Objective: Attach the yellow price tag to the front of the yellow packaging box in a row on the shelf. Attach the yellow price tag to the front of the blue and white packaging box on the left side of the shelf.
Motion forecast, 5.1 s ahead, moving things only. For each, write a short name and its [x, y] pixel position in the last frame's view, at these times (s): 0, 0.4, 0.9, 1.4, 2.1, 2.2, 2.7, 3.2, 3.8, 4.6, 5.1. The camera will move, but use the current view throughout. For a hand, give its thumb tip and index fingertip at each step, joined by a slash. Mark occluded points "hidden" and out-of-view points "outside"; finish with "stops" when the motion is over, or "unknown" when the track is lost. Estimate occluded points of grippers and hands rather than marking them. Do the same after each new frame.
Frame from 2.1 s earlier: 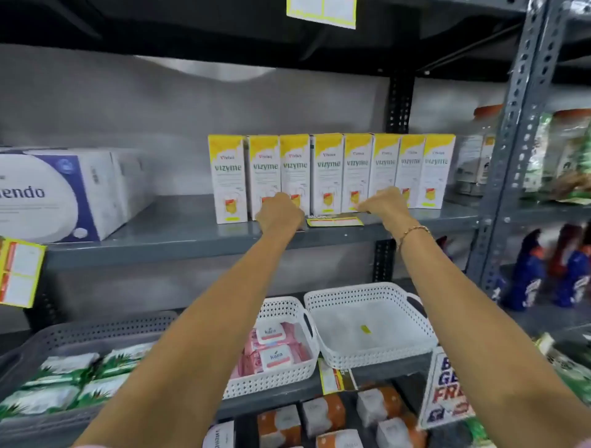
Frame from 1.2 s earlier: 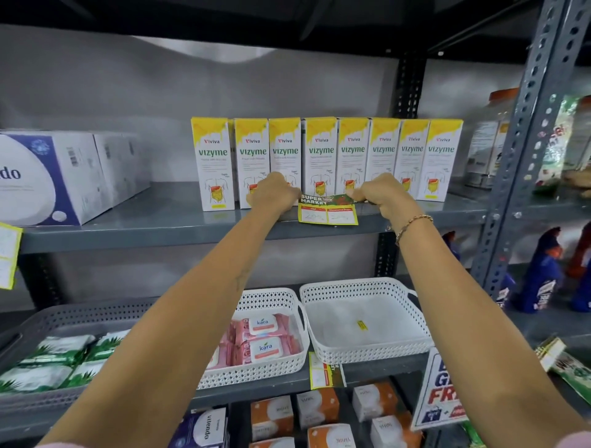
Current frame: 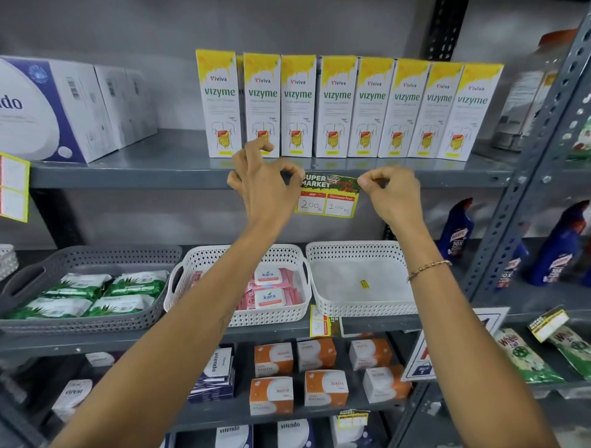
yellow price tag marked 200/100: [328, 195] [332, 197] [331, 195] [332, 200] [331, 194] [331, 195] [331, 195] [336, 193] [353, 196] stops
left hand: [297, 174]/[300, 177] [305, 178]/[304, 180] [306, 176]/[305, 179] [307, 180]/[304, 181] [305, 177]/[303, 178] [305, 175]/[303, 177] [326, 171]/[296, 163] [316, 170]/[299, 164] [180, 172]/[173, 177] outside outside
right hand: [360, 179]/[357, 181] [364, 176]/[362, 179] [366, 177]/[364, 182] [366, 182]/[365, 185] [368, 178]/[364, 181] [367, 179]/[363, 182] [343, 171]/[377, 159] [362, 171]/[393, 169] [198, 183]/[202, 183] outside outside

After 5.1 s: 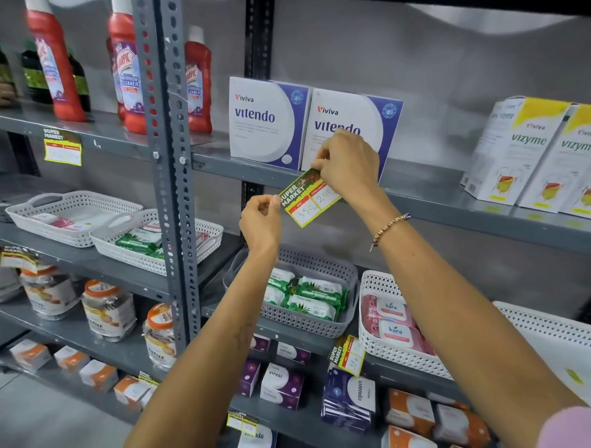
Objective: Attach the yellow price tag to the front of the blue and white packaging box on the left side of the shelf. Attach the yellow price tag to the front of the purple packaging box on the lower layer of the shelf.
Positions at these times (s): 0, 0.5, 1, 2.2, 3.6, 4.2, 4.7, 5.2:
yellow price tag marked 350/200: [309, 198] [302, 205] [301, 204] [302, 198] [300, 209] stops
yellow price tag marked 99/50: [348, 355] [348, 355] [348, 355] [348, 355] [348, 355] [344, 357] [317, 360] [284, 362]
left hand: [274, 195]/[276, 200] [277, 178]/[275, 181] [272, 181]/[273, 181] [301, 174]/[285, 161] [320, 324]/[314, 343] [323, 351]/[322, 362] [298, 340]/[294, 345] [269, 345]/[265, 346]
right hand: [313, 160]/[319, 163] [327, 189]/[333, 196] [327, 190]/[330, 198] [309, 176]/[336, 180] [364, 327]/[367, 327] [367, 348]/[366, 346] [329, 342]/[332, 348] [302, 352]/[304, 356]

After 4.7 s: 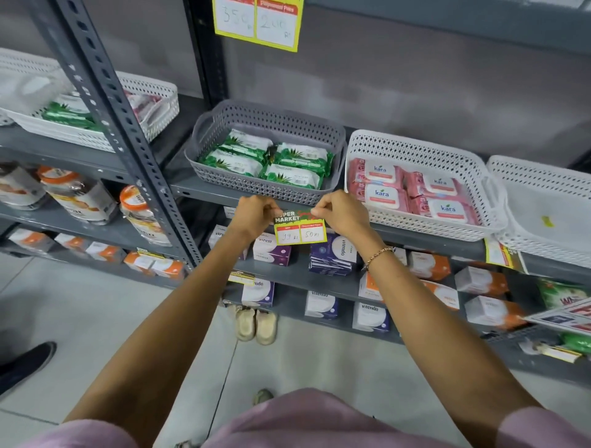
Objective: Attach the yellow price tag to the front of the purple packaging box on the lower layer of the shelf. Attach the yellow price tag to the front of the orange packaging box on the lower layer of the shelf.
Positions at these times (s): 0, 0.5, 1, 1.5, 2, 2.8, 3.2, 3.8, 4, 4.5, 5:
yellow price tag marked 99/50: [300, 227] [266, 230] [267, 221] [268, 217] [265, 218] [267, 218] [266, 218] stops
yellow supermarket price tag: [504, 255] [504, 255] [504, 255] [504, 255] [504, 255] [504, 255] [504, 255] [504, 255] [504, 255] [512, 254] [457, 285]
left hand: [278, 210]/[275, 215] [250, 217]/[247, 218] [251, 209]/[251, 211] [252, 204]/[250, 207] [251, 203]/[247, 205] [266, 208]/[245, 206] [243, 208]/[241, 206] [402, 233]/[398, 239] [474, 249]/[469, 253] [469, 252]/[474, 260] [452, 262]/[451, 258]
right hand: [311, 209]/[315, 215] [285, 221]/[287, 224] [287, 215]/[288, 223] [289, 213]/[290, 221] [285, 212]/[287, 220] [271, 207]/[293, 212] [290, 213]/[295, 218] [409, 238]/[413, 243] [513, 250]/[510, 258] [528, 270]/[522, 280] [479, 284]/[483, 290]

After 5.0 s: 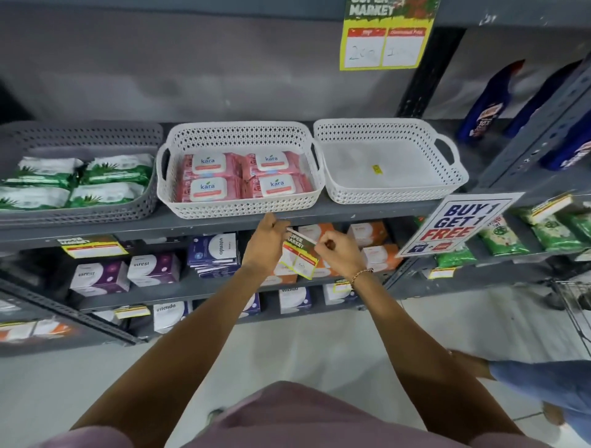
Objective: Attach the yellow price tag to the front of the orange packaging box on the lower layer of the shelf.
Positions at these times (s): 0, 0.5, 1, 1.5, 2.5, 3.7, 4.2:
yellow supermarket price tag: [298, 254] [249, 254] [251, 240] [251, 239] [249, 233] [248, 231] [246, 235]
left hand: [288, 234]/[288, 230] [221, 245]/[219, 244] [228, 232]/[227, 235] [225, 235]/[226, 235] [246, 225]/[221, 228] [225, 222]/[216, 227] [207, 225]/[206, 234]
right hand: [317, 247]/[319, 251] [263, 242]/[266, 245] [267, 226]/[271, 230] [272, 228]/[276, 232] [252, 225]/[274, 221] [271, 220]/[281, 217] [272, 231]/[274, 235]

